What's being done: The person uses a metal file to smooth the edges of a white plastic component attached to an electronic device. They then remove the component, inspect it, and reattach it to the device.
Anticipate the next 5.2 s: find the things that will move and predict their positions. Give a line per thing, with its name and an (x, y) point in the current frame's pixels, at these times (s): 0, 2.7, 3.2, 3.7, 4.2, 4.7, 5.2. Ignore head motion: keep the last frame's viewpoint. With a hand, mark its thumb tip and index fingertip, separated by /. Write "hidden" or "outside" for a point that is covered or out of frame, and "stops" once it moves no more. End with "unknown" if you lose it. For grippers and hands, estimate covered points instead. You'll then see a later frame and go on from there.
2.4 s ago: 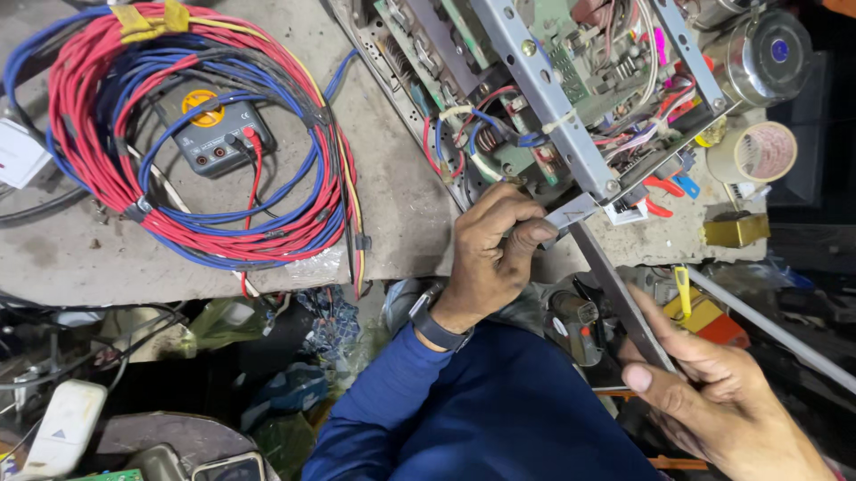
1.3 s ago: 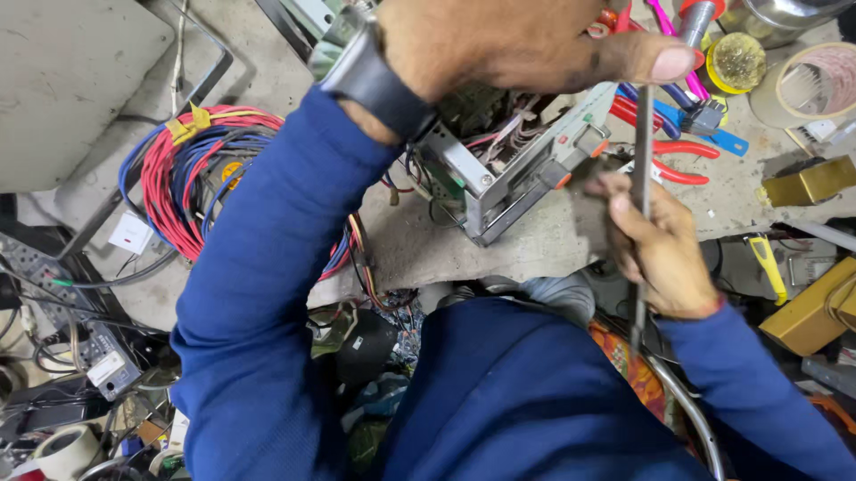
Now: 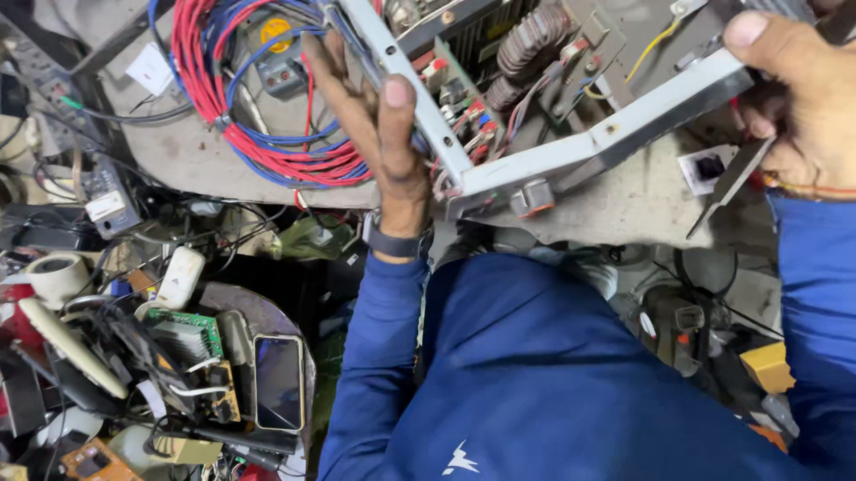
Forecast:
flat metal file: (733, 180) (576, 286) (591, 277) (589, 276) (567, 244) (582, 244) (582, 227)
open-frame welding machine with orange knobs: (535, 87) hidden (644, 196) (639, 208) (608, 171) (641, 190) (653, 190)
right hand: (753, 38)/(752, 35) (585, 306)/(589, 258) (591, 299)/(602, 255) (579, 294)/(590, 250) (576, 290)/(585, 245) (577, 287)/(594, 241) (606, 315)/(619, 272)

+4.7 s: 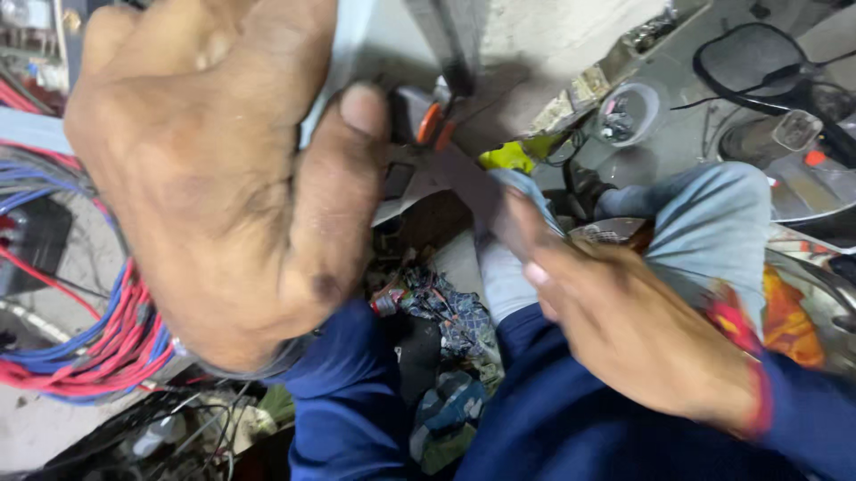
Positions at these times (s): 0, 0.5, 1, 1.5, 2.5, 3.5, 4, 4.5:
flat metal file: (488, 203) (487, 179) (441, 167) (450, 161) (553, 219) (505, 247) (453, 193) (507, 228)
open-frame welding machine with orange knobs: (381, 47) (406, 31) (352, 39) (368, 31) (344, 38) (378, 50) (370, 116) (400, 112)
left hand: (401, 101)/(377, 12) (378, 123)/(345, 60) (371, 118)/(332, 75) (377, 106)/(328, 79) (315, 119)/(318, 33) (369, 149)/(324, 27) (316, 122)/(321, 99) (313, 102)/(292, 83)
right hand: (529, 264)/(502, 186) (609, 269)/(581, 199) (585, 291)/(553, 220) (517, 246)/(505, 195) (612, 296)/(573, 241) (515, 301)/(502, 215) (485, 243)/(506, 272) (509, 256)/(493, 239)

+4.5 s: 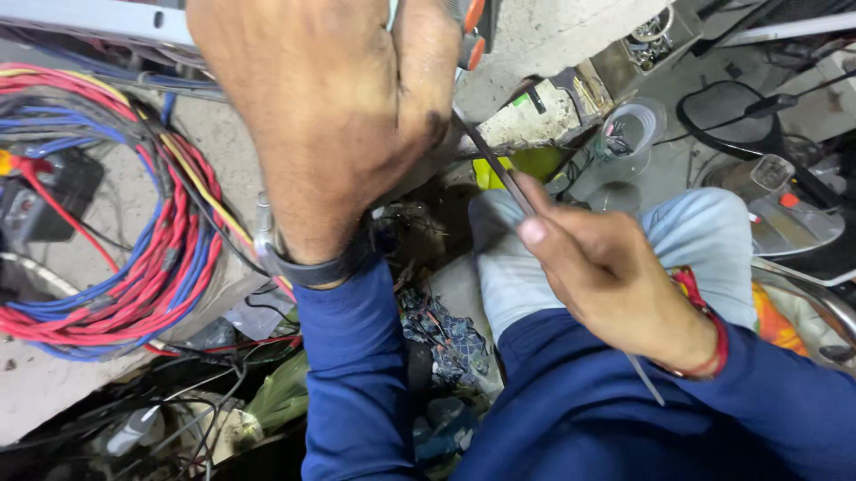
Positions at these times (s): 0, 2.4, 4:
flat metal file: (519, 198) (522, 167) (560, 204)
open-frame welding machine with orange knobs: (461, 27) (446, 84) hidden
left hand: (388, 8)/outside (392, 36)/outside unknown
right hand: (520, 220)/(503, 212) (580, 246)/(536, 222) (530, 196)/(530, 245)

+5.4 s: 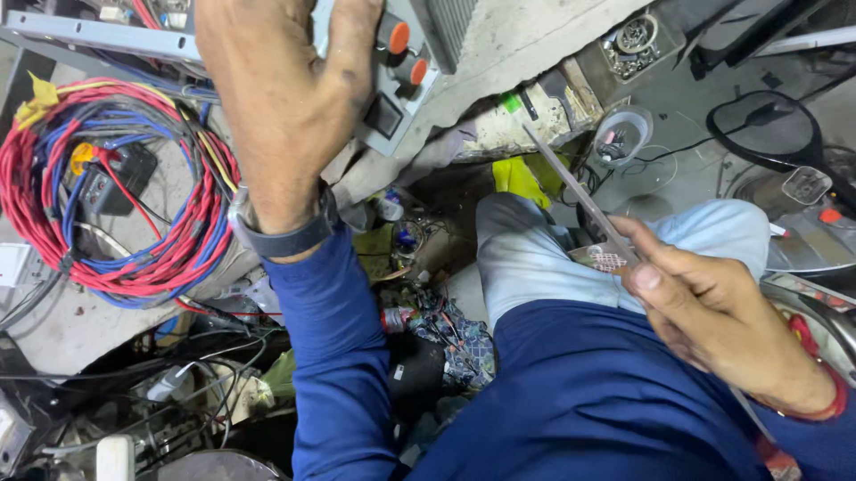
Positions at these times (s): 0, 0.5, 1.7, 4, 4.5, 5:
flat metal file: (609, 230) (563, 220) (456, 167) (530, 310) (501, 184) (498, 186)
open-frame welding machine with orange knobs: hidden (376, 11) (429, 32) hidden hidden (222, 79)
right hand: (646, 275)/(617, 230) (602, 266)/(573, 219) (469, 190)/(465, 180) (468, 183)/(457, 145) (454, 177)/(448, 190) (498, 216)/(486, 156)

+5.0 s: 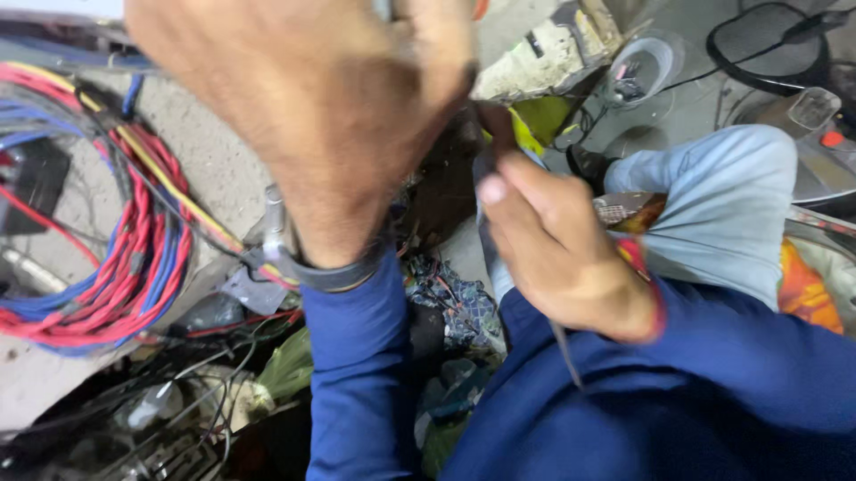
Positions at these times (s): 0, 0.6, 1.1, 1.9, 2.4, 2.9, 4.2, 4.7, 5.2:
flat metal file: (484, 147) (595, 233) (555, 222) (577, 200) hidden hidden outside stops
open-frame welding machine with orange knobs: (67, 16) (361, 16) outside outside (228, 34) (230, 54) outside hidden hidden
left hand: outside outside outside outside (361, 137)/(273, 170) (359, 127)/(282, 165) (20, 131)/outside unknown
right hand: (487, 184)/(466, 109) (629, 263)/(579, 202) (596, 264)/(542, 209) (612, 225)/(570, 159) outside outside outside outside outside

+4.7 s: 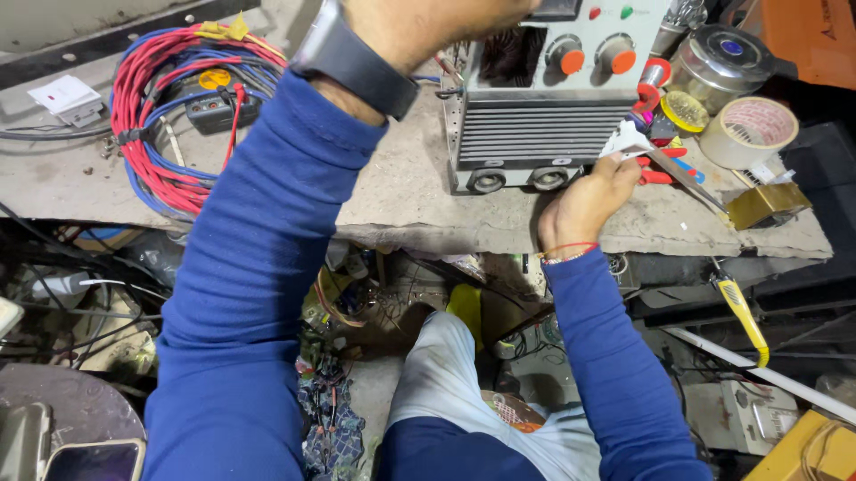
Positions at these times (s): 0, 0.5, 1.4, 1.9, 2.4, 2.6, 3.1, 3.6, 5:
open-frame welding machine with orange knobs: hidden hidden (517, 44) (478, 31) (443, 7) (443, 8) outside outside (605, 5)
white plastic switch holder: (626, 142) (623, 128) (528, 65) (514, 67) (494, 67) (494, 64) (505, 75) (522, 107) (536, 123)
right hand: (630, 142)/(625, 137) (644, 143)/(642, 139) (530, 86)/(539, 104) (516, 76)/(550, 91) (541, 71)/(523, 55) (538, 69)/(518, 56) (522, 29)/outside (553, 77)/outside (603, 78)/outside

